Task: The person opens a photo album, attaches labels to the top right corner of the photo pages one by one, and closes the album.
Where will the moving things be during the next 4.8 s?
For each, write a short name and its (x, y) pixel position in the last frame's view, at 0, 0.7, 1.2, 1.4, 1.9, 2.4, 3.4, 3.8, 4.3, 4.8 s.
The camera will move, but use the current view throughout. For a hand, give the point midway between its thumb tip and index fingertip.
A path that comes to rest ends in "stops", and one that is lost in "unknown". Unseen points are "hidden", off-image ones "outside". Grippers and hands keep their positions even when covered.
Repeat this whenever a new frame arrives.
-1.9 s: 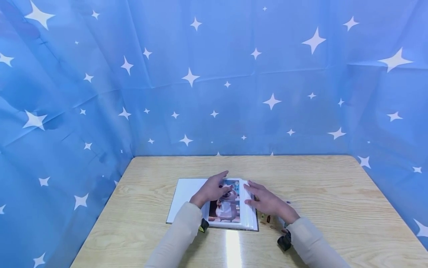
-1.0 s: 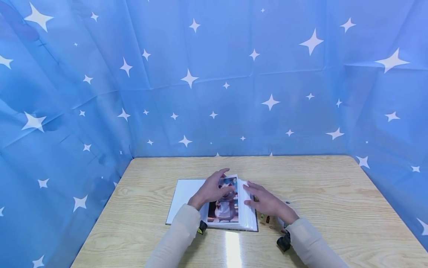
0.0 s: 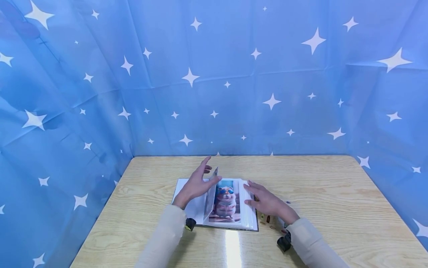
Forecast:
clear sticker sheet: (268, 218) (268, 218) (268, 218) (268, 218) (268, 218) (268, 218) (278, 216) (279, 217) stops
left hand: (221, 165) (200, 166) (187, 170) (185, 172) (183, 177) (183, 181) (183, 182) (185, 181) (186, 181) (191, 178)

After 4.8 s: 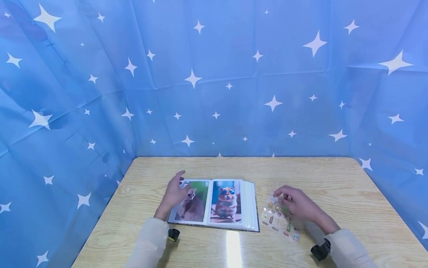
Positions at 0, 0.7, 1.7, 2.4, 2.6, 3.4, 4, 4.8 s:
clear sticker sheet: (281, 217) (286, 215) (276, 207) (269, 211) (268, 212) (268, 214) stops
small white label sticker: hidden hidden (269, 187) (262, 193) (263, 193) (263, 195) (265, 196) (266, 193)
left hand: (192, 178) (209, 175) (249, 184) (266, 189) (265, 189) (267, 190) stops
right hand: (282, 199) (285, 193) (275, 187) (270, 192) (270, 192) (269, 194) (272, 195) (275, 194)

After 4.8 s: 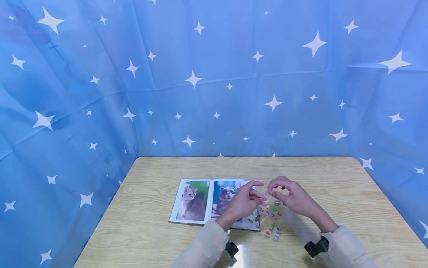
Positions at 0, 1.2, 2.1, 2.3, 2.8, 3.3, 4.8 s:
clear sticker sheet: (267, 215) (280, 220) (281, 216) stops
small white label sticker: (267, 193) (273, 189) (270, 191) (269, 191) (264, 191) (255, 190) (222, 187)
left hand: (269, 193) (277, 194) (276, 191) (273, 189) (251, 182) (227, 183) (208, 198)
right hand: (275, 194) (279, 190) (277, 190) (276, 190) (271, 190) (262, 190) (228, 187)

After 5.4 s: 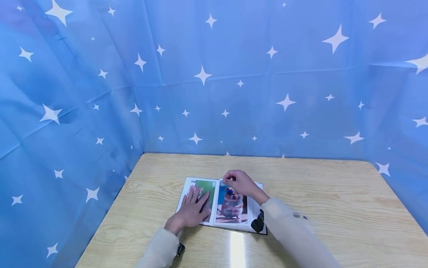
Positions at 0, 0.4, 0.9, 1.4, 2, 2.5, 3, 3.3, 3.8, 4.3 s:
small white label sticker: (222, 183) (215, 183) stops
right hand: (228, 183) (222, 181) (221, 177) (217, 180) (218, 183) (217, 185) (218, 183) stops

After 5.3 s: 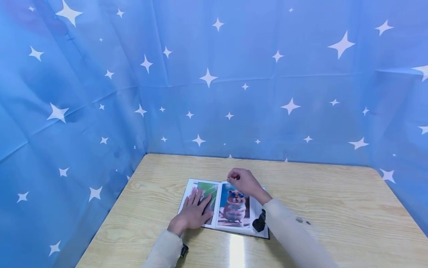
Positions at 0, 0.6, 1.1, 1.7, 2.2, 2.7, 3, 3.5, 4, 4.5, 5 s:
clear sticker sheet: (303, 223) (303, 223) (303, 223) (303, 223) (303, 223) (298, 235) (297, 234) (297, 231) (299, 228) (300, 228) (280, 230)
right hand: (233, 180) (262, 183) (283, 194) (297, 211) (299, 218) (303, 217) (304, 216) (306, 214) (308, 207) (301, 206) (282, 210)

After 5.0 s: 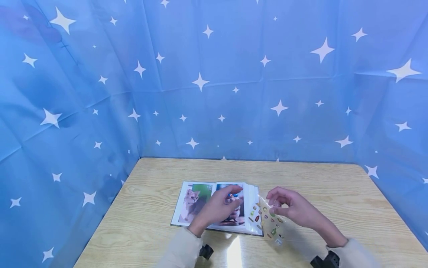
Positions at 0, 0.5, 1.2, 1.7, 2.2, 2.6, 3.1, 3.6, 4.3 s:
clear sticker sheet: (267, 218) (260, 219) (258, 221) (257, 222) (252, 221) stops
left hand: (248, 195) (262, 196) (265, 198) (264, 196) stops
right hand: (274, 206) (267, 209) (267, 210) (265, 208) (266, 208) (265, 206) (267, 208) (268, 207) (272, 208)

